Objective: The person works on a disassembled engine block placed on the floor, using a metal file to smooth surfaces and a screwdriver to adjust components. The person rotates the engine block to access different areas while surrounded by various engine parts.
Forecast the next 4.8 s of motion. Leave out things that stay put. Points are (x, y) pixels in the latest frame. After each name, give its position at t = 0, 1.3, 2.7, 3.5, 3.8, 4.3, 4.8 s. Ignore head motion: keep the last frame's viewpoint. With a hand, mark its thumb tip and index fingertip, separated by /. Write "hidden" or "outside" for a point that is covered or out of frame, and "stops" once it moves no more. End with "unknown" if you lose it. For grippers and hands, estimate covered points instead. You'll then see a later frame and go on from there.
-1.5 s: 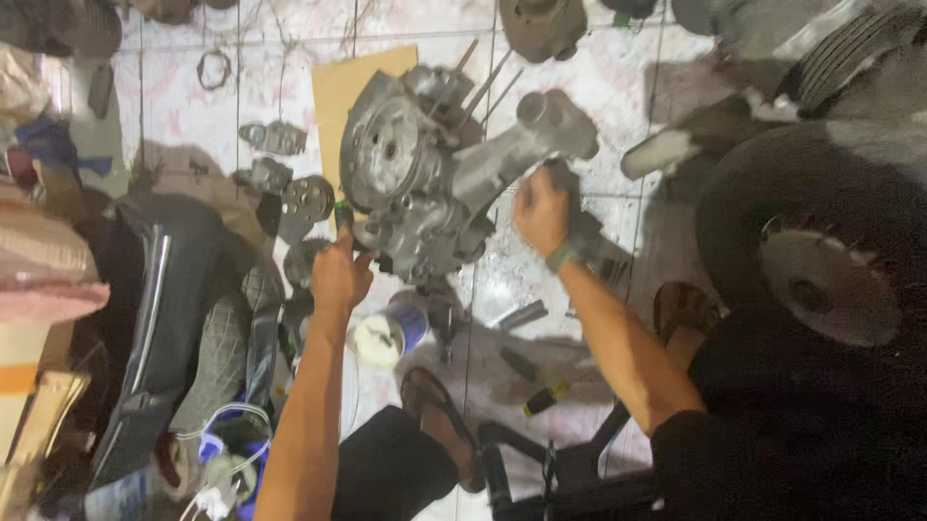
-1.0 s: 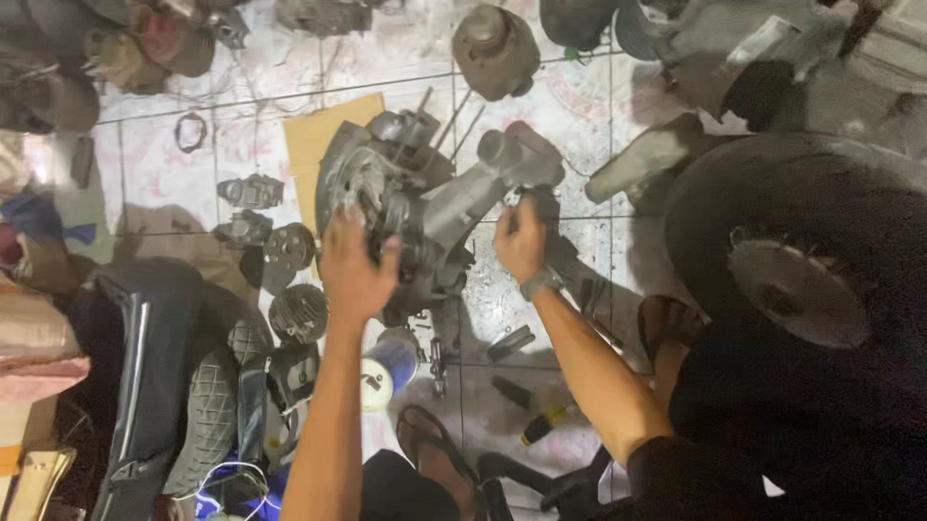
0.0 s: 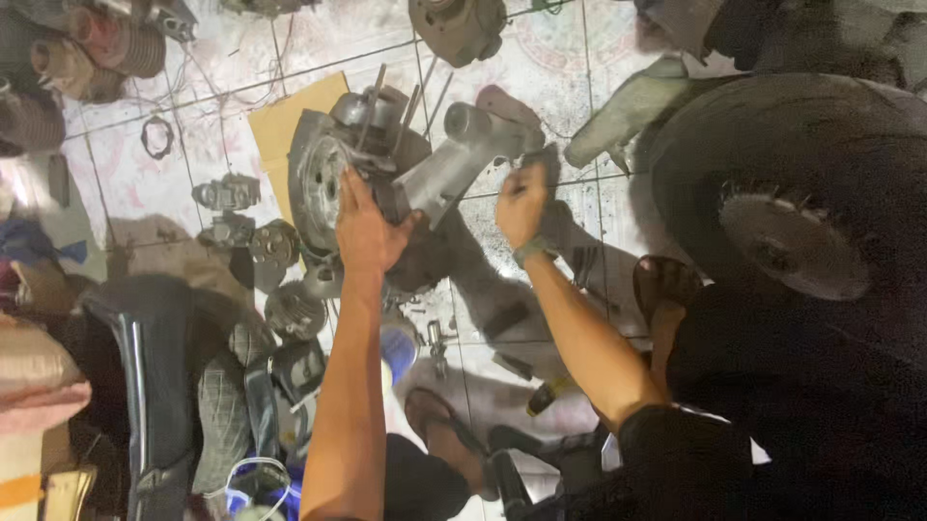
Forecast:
thin metal file: (517, 179) (530, 165) (520, 174) (522, 172) (505, 179) (503, 178) (483, 201)
left hand: (418, 218)/(347, 168) (421, 209)/(355, 164) (423, 220)/(355, 170) (413, 211)/(354, 176) (394, 212)/(352, 172) (391, 211)/(353, 173) (381, 216)/(352, 172)
right hand: (517, 171)/(520, 168) (519, 161)/(530, 155) (518, 172)/(523, 165) (520, 170)/(534, 156) (498, 175)/(516, 163) (494, 176)/(516, 165) (478, 198)/(479, 193)

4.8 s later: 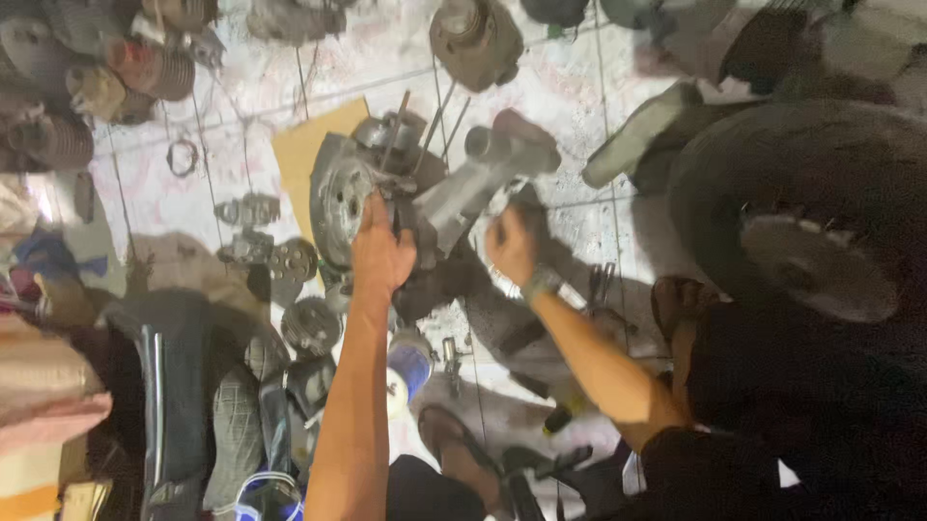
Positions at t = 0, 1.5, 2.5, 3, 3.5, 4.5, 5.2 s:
grey metal engine block: (403, 203) (387, 213) (374, 220) (381, 226) (371, 238) (364, 242) (361, 243)
thin metal file: (501, 220) hidden hidden (433, 209) (427, 220) (408, 216) hidden
left hand: (402, 234)/(374, 192) (407, 232)/(376, 189) (361, 229)/(345, 199) (357, 277)/(313, 288) (373, 266)/(305, 296) (366, 270)/(305, 290) (363, 267)/(299, 280)
right hand: (497, 217)/(497, 213) (470, 186)/(478, 177) (448, 205)/(446, 191) (430, 217)/(433, 209) (424, 220)/(430, 215) (423, 236)/(418, 221) (433, 214)/(430, 207)

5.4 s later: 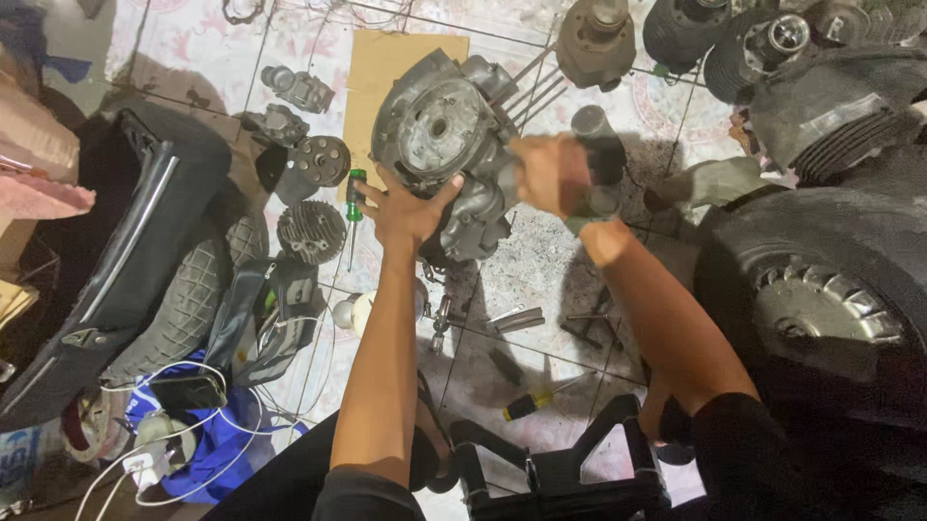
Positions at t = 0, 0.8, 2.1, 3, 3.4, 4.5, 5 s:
thin metal file: hidden hidden (487, 122) (508, 157) (503, 173) (510, 182) (521, 217)
right hand: (519, 170)/(513, 163) (504, 140)/(504, 152) (502, 145)/(501, 141) (508, 173)/(512, 163) (509, 187)/(515, 184) stops

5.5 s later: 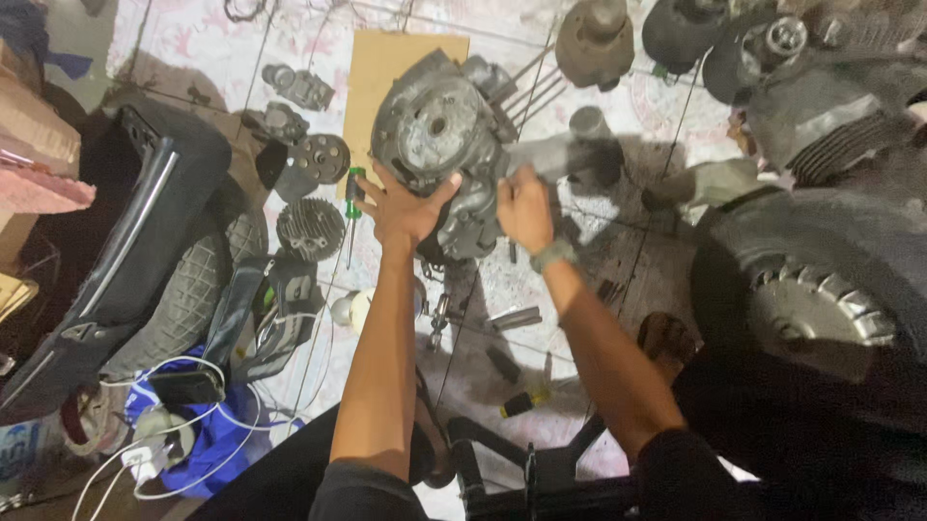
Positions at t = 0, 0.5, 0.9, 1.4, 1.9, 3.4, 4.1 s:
thin metal file: (510, 217) (508, 213) (512, 191) (521, 189) (503, 179) (512, 145) (506, 146)
right hand: (507, 180)/(511, 186) (501, 190)/(506, 195) (506, 181)/(515, 189) (520, 201)/(525, 195) (499, 196)/(506, 193) (500, 151)/(509, 139) (501, 148)/(506, 147)

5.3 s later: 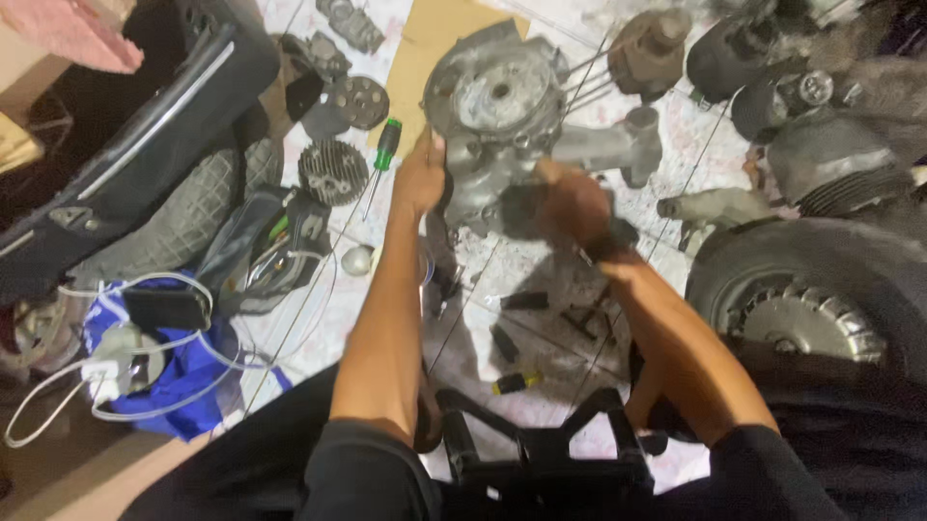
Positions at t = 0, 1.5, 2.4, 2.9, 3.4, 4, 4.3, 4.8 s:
thin metal file: hidden (493, 235) (497, 237) (509, 212) (521, 198) (523, 209) (524, 214) (513, 222)
left hand: (441, 133)/(431, 121) (418, 211)/(443, 155) (412, 215)/(444, 139) (416, 216)/(444, 142) (415, 212)/(442, 140) (415, 211)/(443, 141) (420, 211)/(452, 137) (420, 199)/(450, 137)
right hand: (543, 189)/(551, 185) (490, 242)/(496, 227) (499, 240)/(496, 238) (509, 219)/(511, 218) (525, 214)/(526, 210) (520, 210)/(522, 195) (517, 236)/(518, 231) (505, 224)/(513, 208)

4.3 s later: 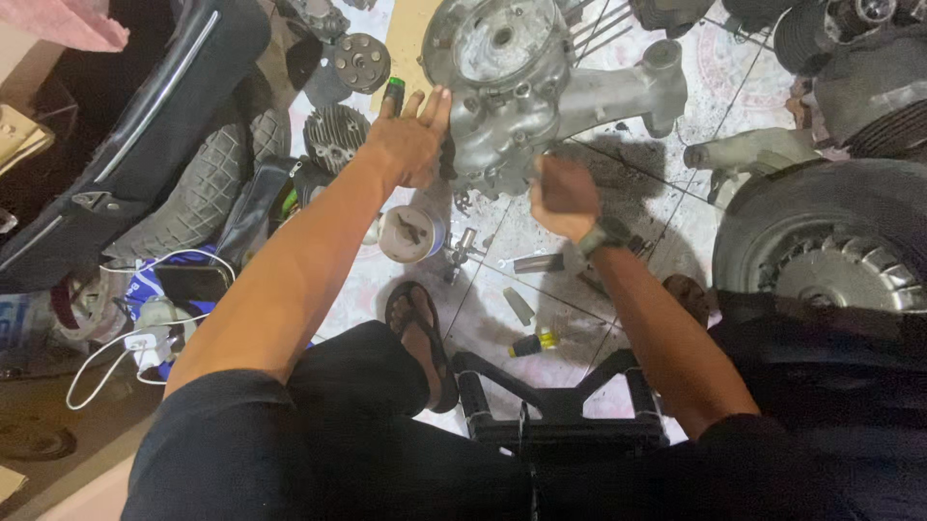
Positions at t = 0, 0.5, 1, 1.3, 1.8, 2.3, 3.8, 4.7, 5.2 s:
thin metal file: (535, 171) (521, 181) (528, 178) (525, 183) (538, 183) (537, 165) (556, 112) (525, 131) (507, 128)
right hand: (529, 196)/(530, 189) (512, 183)/(521, 166) (526, 182)/(526, 181) (525, 185)/(524, 186) (535, 192)/(546, 170) (533, 163)/(534, 146) (554, 128)/(565, 120) (515, 141)/(520, 131) (500, 144)/(500, 146)

